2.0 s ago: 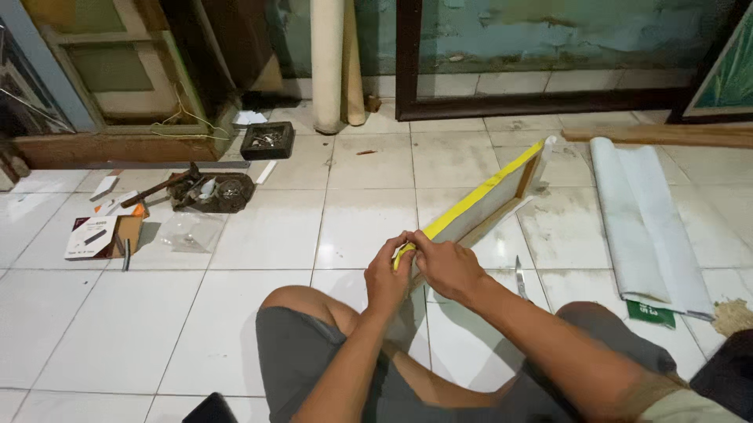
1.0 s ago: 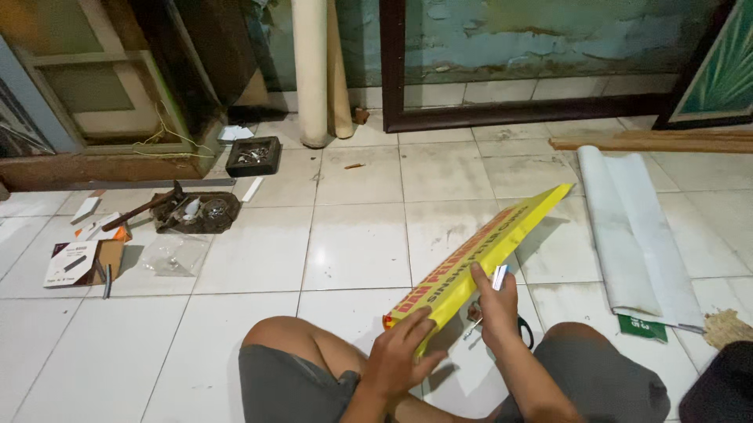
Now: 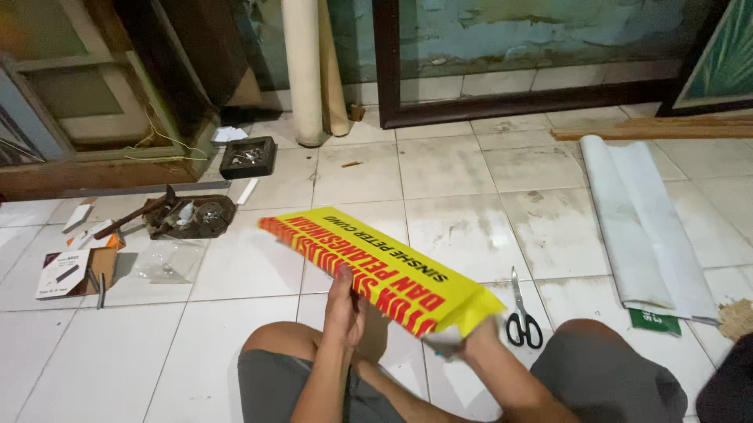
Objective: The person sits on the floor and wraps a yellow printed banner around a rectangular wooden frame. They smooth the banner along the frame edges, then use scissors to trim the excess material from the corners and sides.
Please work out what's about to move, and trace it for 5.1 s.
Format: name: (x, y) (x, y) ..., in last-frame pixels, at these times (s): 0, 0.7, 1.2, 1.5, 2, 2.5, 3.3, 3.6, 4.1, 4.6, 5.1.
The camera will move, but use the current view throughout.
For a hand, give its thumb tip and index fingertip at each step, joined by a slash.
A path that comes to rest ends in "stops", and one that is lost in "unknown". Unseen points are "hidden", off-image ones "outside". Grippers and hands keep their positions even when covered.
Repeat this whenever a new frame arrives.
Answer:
wooden frame wrapped in yellow banner: (379, 266) (330, 271) (333, 275) (385, 275) (433, 267) (432, 251) (436, 230) (449, 234) (453, 219) (446, 224) (458, 217)
metal stapler with blue tips: (445, 343) (445, 287) (459, 320) (448, 308) (468, 296) (491, 279) (472, 299) (475, 293) (458, 279) (464, 300) (456, 291)
left hand: (345, 268)/(356, 258) (338, 271)/(340, 273) (353, 270)/(366, 280) (385, 281)/(388, 285) (390, 283)/(391, 280) (321, 281)/(372, 266) (390, 244)/(401, 238) (409, 265)/(425, 264) (410, 278)/(411, 262) (439, 298)/(446, 283) (423, 301)/(429, 277)
right hand: (474, 275)/(464, 286) (448, 286)/(443, 276) (460, 275)/(449, 300) (449, 272)/(443, 276) (474, 257)/(472, 268) (494, 248)/(500, 264) (445, 254)/(451, 258) (449, 257)/(448, 253) (438, 262)/(434, 255) (438, 263)/(434, 267) (465, 243)/(460, 252)

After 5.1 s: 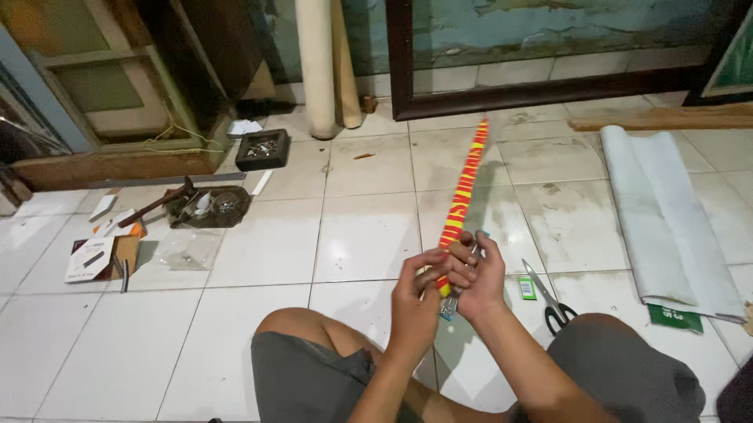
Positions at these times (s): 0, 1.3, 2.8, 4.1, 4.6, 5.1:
wooden frame wrapped in yellow banner: (464, 206) (448, 200) (459, 200) stops
metal stapler with blue tips: (461, 280) (437, 272) (459, 297) (461, 297) (457, 283) (458, 292)
left hand: (427, 289)/(434, 264) (409, 274)/(416, 256) (431, 269)/(437, 263) (428, 275)/(436, 257) (432, 276)/(440, 262) (431, 277)/(437, 274)
right hand: (471, 232)/(466, 241) (410, 275)/(428, 254) (434, 277)/(443, 267) (440, 270)/(448, 264) (441, 266)/(455, 260) (432, 265)/(444, 261)

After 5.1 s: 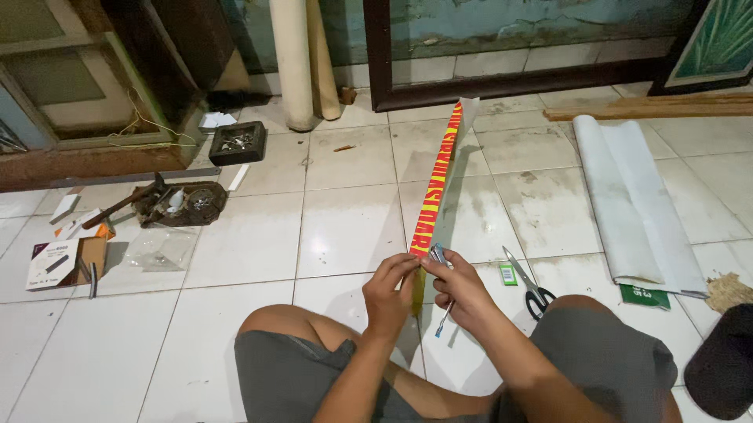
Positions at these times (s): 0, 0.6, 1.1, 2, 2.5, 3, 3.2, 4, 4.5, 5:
metal stapler with blue tips: (444, 282) (453, 277) (419, 252) (412, 257) (417, 258) (419, 259) (419, 259) (436, 233) (408, 247) (415, 251)
left hand: (416, 268)/(422, 265) (422, 261)/(413, 257) (414, 264)/(406, 257) (395, 257)/(407, 254) (406, 251)/(411, 247) (405, 252)/(411, 249) (404, 255)/(410, 251) (418, 266)/(403, 252) (420, 267)/(405, 255) (422, 264)/(408, 256)
right hand: (417, 256)/(429, 252) (426, 254)/(443, 254) (423, 263)/(408, 241) (430, 267)/(405, 250) (431, 268)/(408, 253) (430, 271)/(411, 254) (430, 272)/(408, 254) (428, 240)/(428, 223) (414, 262)/(419, 254) (412, 268)/(413, 258)

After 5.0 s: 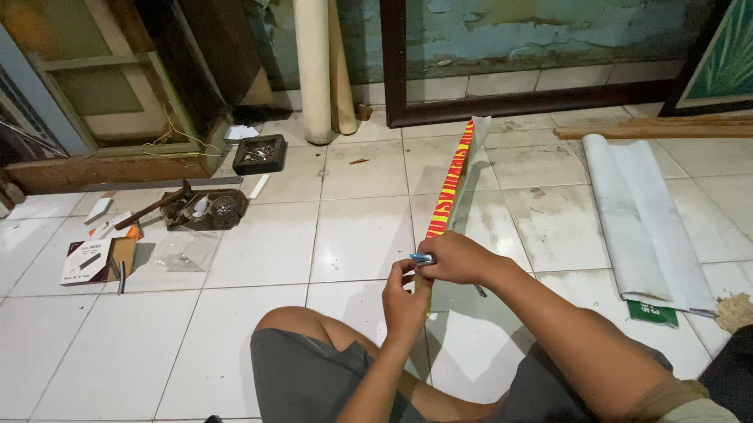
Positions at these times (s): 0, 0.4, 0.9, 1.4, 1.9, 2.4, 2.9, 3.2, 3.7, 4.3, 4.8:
wooden frame wrapped in yellow banner: (449, 197) (448, 203) (449, 198) (450, 199) (451, 199) (455, 200) (453, 198) (455, 200) (456, 199) (466, 204) (464, 203)
metal stapler with blue tips: (426, 258) (466, 274) (456, 292) (455, 290) (455, 288) (435, 257) (458, 277) (460, 279) (457, 286) (455, 286) (453, 239)
left hand: (433, 271)/(419, 263) (431, 272)/(416, 261) (421, 270)/(419, 259) (421, 271)/(424, 271) (427, 266)/(409, 257) (435, 271)/(426, 266) (432, 272)/(424, 265) (432, 274)/(424, 266) (430, 251)/(423, 266) (423, 254)/(422, 268) (422, 268)/(422, 269)
right hand: (423, 274)/(424, 265) (437, 238)/(442, 261) (428, 249)/(428, 259) (427, 257)/(427, 265) (426, 256)/(431, 266) (432, 250)/(441, 259) (424, 255)/(437, 266) (424, 257)/(436, 270) (424, 257)/(434, 271) (427, 259)/(436, 270) (444, 245)/(449, 234)

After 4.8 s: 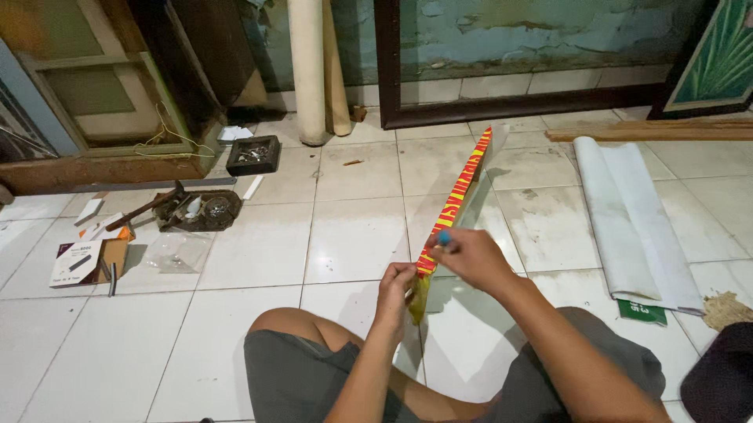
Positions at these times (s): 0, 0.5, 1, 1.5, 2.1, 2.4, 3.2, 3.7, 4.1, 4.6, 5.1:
metal stapler with blue tips: (446, 241) (427, 266) (423, 265) (473, 279) (446, 294) (445, 291) (445, 291) (435, 266) (433, 267) (449, 289) (450, 289)
left hand: (415, 270)/(415, 271) (418, 278)/(421, 277) (416, 279)/(420, 278) (411, 268)/(415, 271) (426, 273)/(414, 258) (413, 263)/(412, 265) (415, 264)/(413, 266) (422, 271)/(420, 264) (421, 267)/(422, 265) (423, 257)/(422, 259) (422, 259)/(419, 262)
right hand: (437, 247)/(442, 236) (435, 270)/(430, 263) (431, 273)/(432, 267) (457, 239)/(463, 248) (424, 265)/(422, 269) (423, 260)/(423, 266) (421, 261)/(425, 266) (437, 264)/(437, 265) (430, 264)/(433, 268) (427, 261)/(433, 269) (422, 263)/(433, 272)

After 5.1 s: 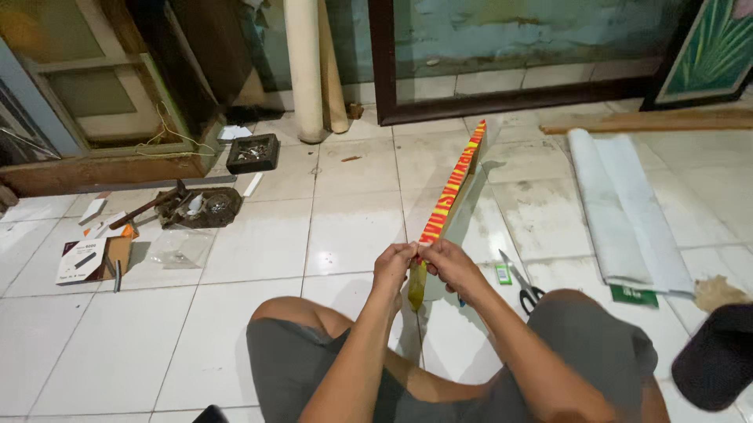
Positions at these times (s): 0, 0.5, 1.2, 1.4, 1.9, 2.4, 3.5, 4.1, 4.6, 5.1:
metal stapler with blue tips: (444, 275) (436, 261) (445, 271) (440, 276) (442, 290) (448, 272) (423, 254) (418, 255) (414, 255) (433, 275)
left hand: (417, 248)/(415, 251) (399, 237)/(414, 243) (413, 258)/(420, 256) (416, 260)/(420, 257) (416, 252)/(410, 250) (417, 252)/(414, 249) (409, 253)/(402, 250) (410, 256)/(403, 249) stops
right hand: (417, 251)/(428, 259) (433, 233)/(422, 246) (420, 243)/(425, 262) (419, 249)/(425, 263) (423, 246)/(433, 257) (420, 231)/(430, 248) (427, 233)/(418, 258) (420, 238)/(409, 251) (415, 238)/(406, 249) (442, 234)/(422, 239)

